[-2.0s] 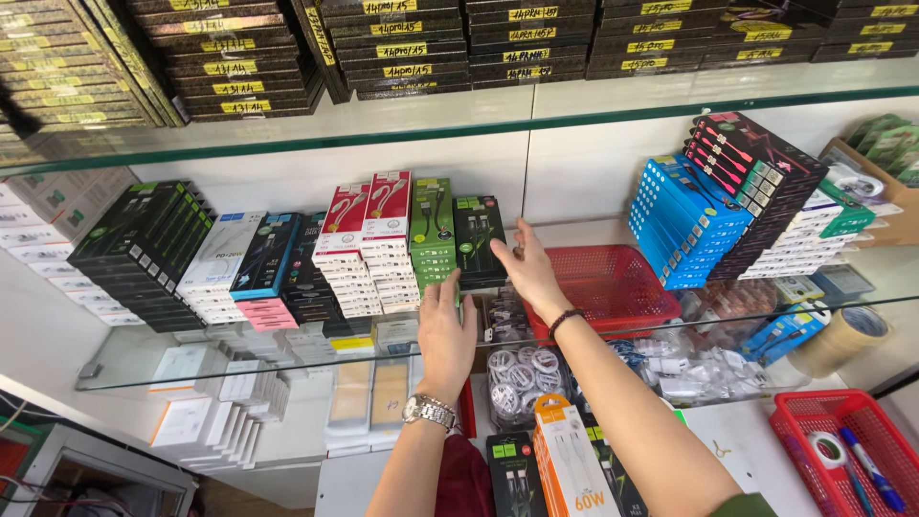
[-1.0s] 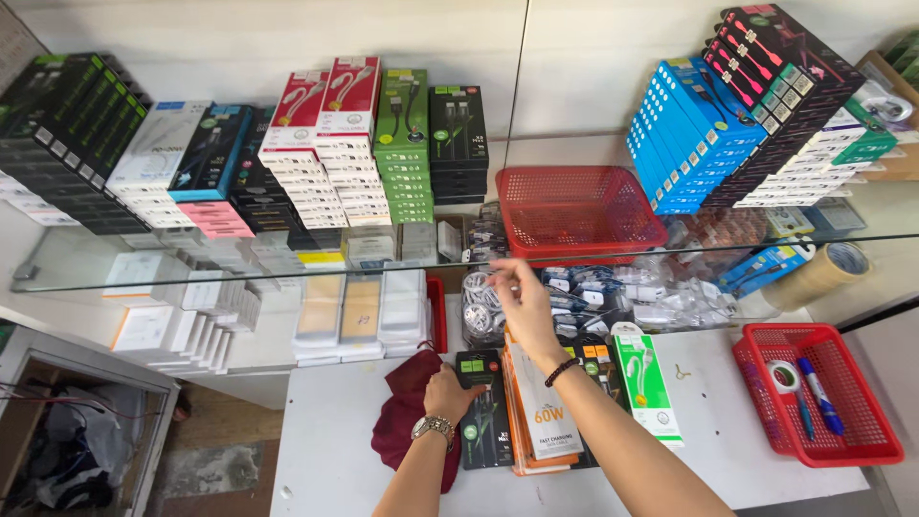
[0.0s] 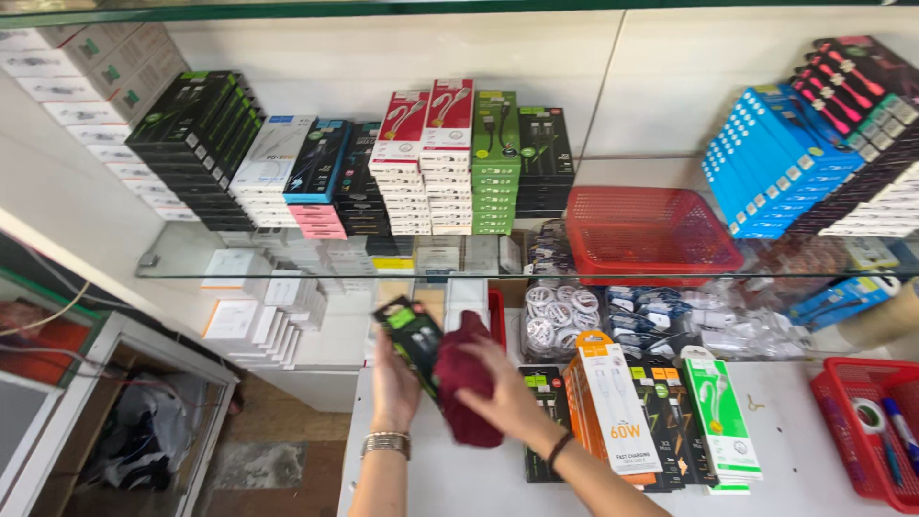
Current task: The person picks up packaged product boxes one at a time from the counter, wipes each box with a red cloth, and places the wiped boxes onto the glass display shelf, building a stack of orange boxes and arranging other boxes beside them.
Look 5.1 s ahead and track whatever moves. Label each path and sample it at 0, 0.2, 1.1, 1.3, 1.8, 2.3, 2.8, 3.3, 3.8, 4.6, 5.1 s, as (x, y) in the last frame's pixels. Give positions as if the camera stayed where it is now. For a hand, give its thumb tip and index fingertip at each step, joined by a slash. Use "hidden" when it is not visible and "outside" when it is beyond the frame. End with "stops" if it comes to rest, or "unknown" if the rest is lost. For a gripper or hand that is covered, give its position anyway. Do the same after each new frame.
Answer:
dark red cloth: (468, 381) (480, 362) (546, 314) (547, 320) (530, 381) (544, 375) (488, 444) (541, 433) stops
black and green cable box: (419, 349) (466, 339) (490, 379) (496, 371) (449, 326) (477, 346) (433, 353) (541, 296) (555, 139) (544, 135) (544, 135)
left hand: (380, 330)/(410, 318) (436, 323)/(472, 318) (497, 350)/(481, 314) (498, 343)/(479, 305) (432, 294)/(420, 279) (422, 315)/(427, 307) (420, 322)/(399, 324) (537, 248)/(517, 225) (534, 218)/(537, 177) (549, 339)/(542, 347) (546, 395)/(510, 380)
right hand: (462, 396)/(465, 350) (465, 365)/(478, 322) (519, 298)/(522, 285) (517, 296)/(522, 277) (499, 355)/(502, 326) (531, 334)/(491, 335) (478, 439)/(481, 405) (550, 348)/(563, 301) (558, 187)/(567, 152) (609, 223)/(616, 203) (600, 288)/(592, 278)

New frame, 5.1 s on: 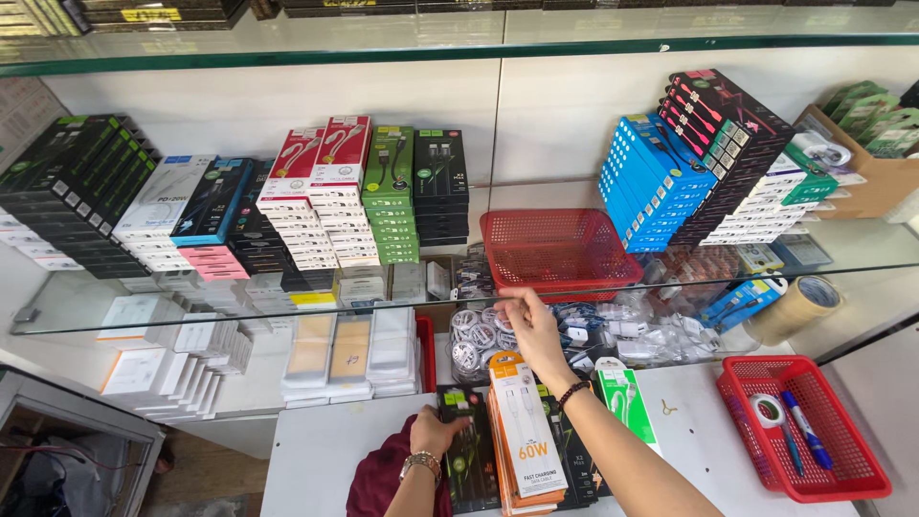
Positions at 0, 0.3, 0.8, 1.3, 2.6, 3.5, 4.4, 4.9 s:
dark red cloth: (388, 474) (388, 474) (366, 435) (410, 346) (369, 444) (393, 356) (385, 455) (385, 455)
black and green cable box: (468, 447) (384, 397) (295, 398) (414, 402) (307, 393) (374, 424) (355, 398) (443, 194)
left hand: (474, 416)/(440, 404) (382, 376)/(365, 369) (291, 377)/(287, 364) (409, 360)/(414, 355) (272, 376)/(284, 366) (366, 378)/(358, 364) (340, 347)/(311, 322) (396, 239)/(375, 197)
right hand: (508, 305)/(501, 296) (449, 379)/(449, 371) (407, 427)/(411, 400) (449, 331)/(467, 310) (375, 392)/(383, 356) (391, 333)/(400, 319) (384, 398)/(392, 363) (460, 221)/(475, 188)

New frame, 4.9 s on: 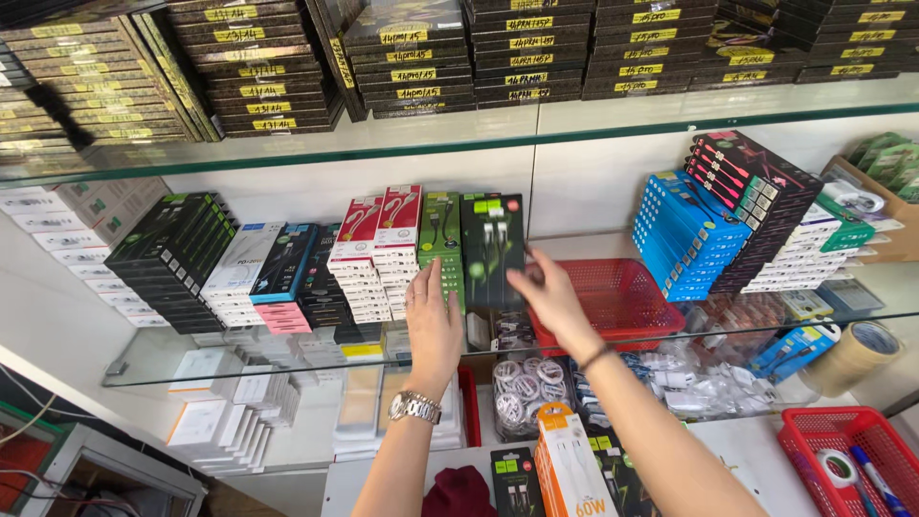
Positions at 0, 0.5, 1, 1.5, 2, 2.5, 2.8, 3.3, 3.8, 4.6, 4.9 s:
dark red cloth: (458, 494) (458, 494) (458, 494) (458, 494) outside (415, 468) (480, 403) (466, 400) (467, 405) (447, 396) (436, 462)
black and green cable box: (494, 251) (484, 218) stops
black and green cable box: (515, 484) (515, 484) (515, 484) (520, 505) (391, 475) (398, 439) (467, 466) (442, 468) (437, 481) (440, 438) (402, 426)
left hand: (453, 294)/(434, 257) (465, 298)/(457, 248) (489, 380)/(485, 387) (513, 475)/(472, 446) (357, 449)/(368, 438) (375, 429)/(395, 413) (459, 417)/(460, 412) (456, 424)/(431, 383) (444, 426)/(379, 395) (409, 400)/(415, 384) (359, 400)/(373, 384)
right hand: (509, 275)/(520, 245) (494, 278)/(491, 236) (538, 318)/(537, 305) (537, 371)/(529, 362) outside/(441, 477) (427, 479)/(432, 438) (486, 378)/(497, 360) (470, 376)/(466, 363) (477, 396)/(456, 395) (443, 378)/(454, 350) (442, 479)/(438, 434)

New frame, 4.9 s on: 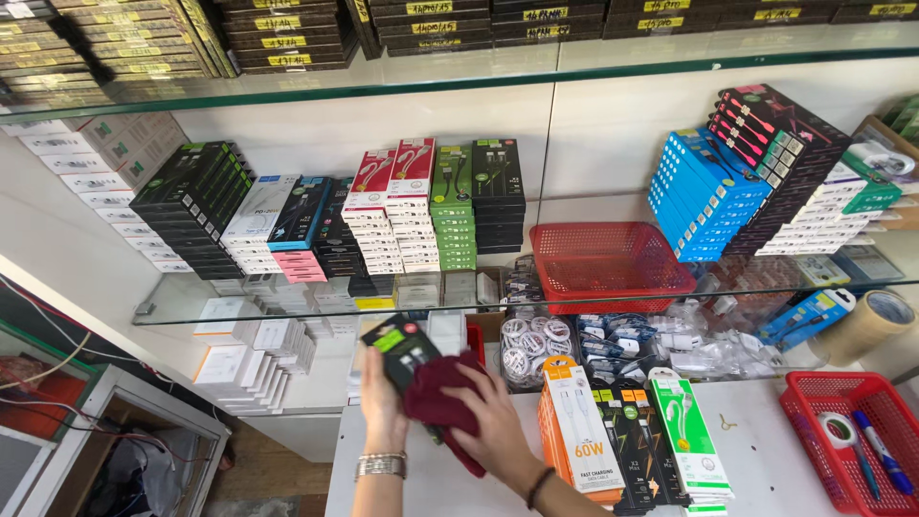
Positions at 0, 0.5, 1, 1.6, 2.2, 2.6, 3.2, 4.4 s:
dark red cloth: (445, 405) (463, 436) (477, 461) (445, 424) (491, 433) stops
black and green cable box: (414, 373) (368, 376) (439, 390) (422, 393) (465, 296) (495, 171) stops
white and orange 60W box: (582, 427) (582, 427) (582, 427) (582, 427) (582, 427) (582, 427) (582, 427) (473, 384)
left hand: (372, 351)/(387, 337) (318, 361)/(339, 358) (393, 355)/(414, 349) (378, 358)/(380, 359) (436, 265)/(429, 256) (473, 216)/(461, 187) (489, 208)/(490, 178) (453, 372)/(454, 365)
right hand: (451, 424)/(448, 382) (456, 441)/(465, 410) (454, 458)/(451, 433) (449, 373)/(431, 378) (495, 341)/(502, 288) (511, 192)/(535, 163) (506, 212)/(521, 173) (535, 359)/(527, 356)

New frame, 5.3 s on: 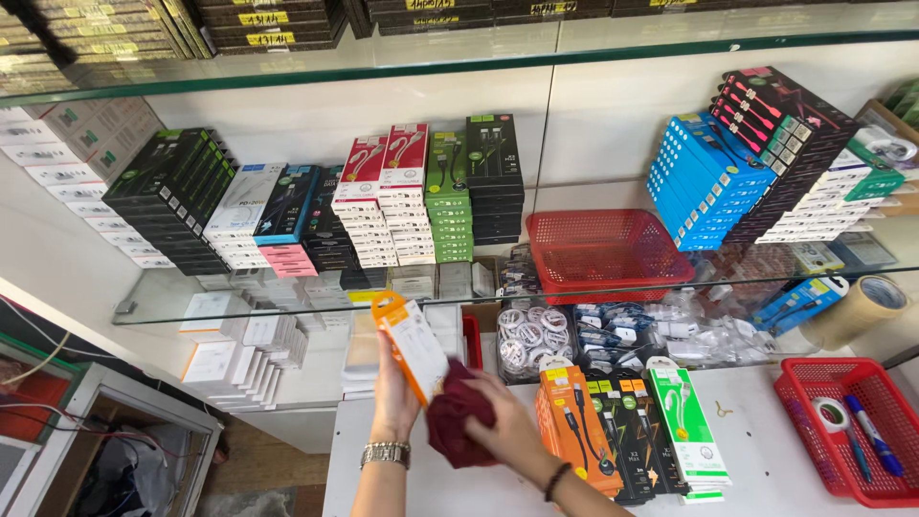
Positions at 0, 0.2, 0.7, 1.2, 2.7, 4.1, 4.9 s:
dark red cloth: (461, 418) (487, 338) (507, 336) (462, 330) (486, 453) (486, 453) (484, 445)
white and orange 60W box: (414, 349) (451, 349) (462, 394) (487, 410) (483, 339) (539, 223) (539, 223)
orange cable box: (580, 428) (580, 428) (580, 428) (580, 428) (580, 428) (571, 436) (402, 394)
left hand: (381, 335)/(416, 322) (438, 350)/(449, 343) (445, 348)/(449, 330) (454, 342)/(464, 326) (459, 324)/(470, 318) (557, 400)/(515, 375) (360, 353)/(406, 351)
right hand: (467, 409)/(470, 371) (498, 323)/(493, 305) (511, 313)/(489, 314) (465, 324)/(464, 316) (502, 386)/(499, 357) (568, 310)/(562, 308) (468, 441)/(467, 409)

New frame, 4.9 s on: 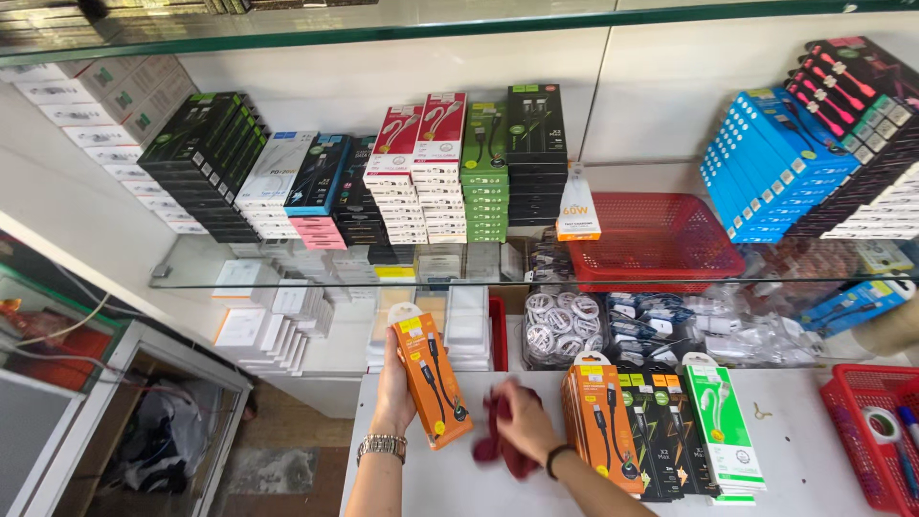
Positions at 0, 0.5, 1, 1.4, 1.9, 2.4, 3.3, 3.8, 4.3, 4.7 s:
dark red cloth: (508, 431) (510, 424) (523, 319) (545, 320) (514, 359) (518, 431) (564, 426) (564, 426) (564, 426) (531, 432)
orange cable box: (429, 376) (454, 342) (486, 366) (495, 369) (493, 354) (457, 334) (577, 205) (575, 197) stops
orange cable box: (607, 425) (607, 425) (607, 425) (607, 425) (607, 425) (607, 425) (607, 425) (607, 425) (522, 387) (449, 374)
left hand: (387, 331)/(433, 331) (411, 307)/(453, 300) (501, 340)/(496, 327) (493, 322)/(490, 304) (476, 299)/(475, 297) (446, 283)/(412, 288) (563, 284)/(550, 258) (575, 325)/(558, 335) (497, 352)/(486, 347) (417, 328)/(442, 327)
right hand: (491, 424)/(492, 392) (513, 398)/(508, 366) (522, 295)/(523, 272) (529, 292)/(526, 278) (520, 325)/(497, 320) (515, 395)/(519, 373) (573, 243)/(586, 215) (615, 248)/(614, 236) (580, 343)/(572, 332) (508, 427)/(500, 397)

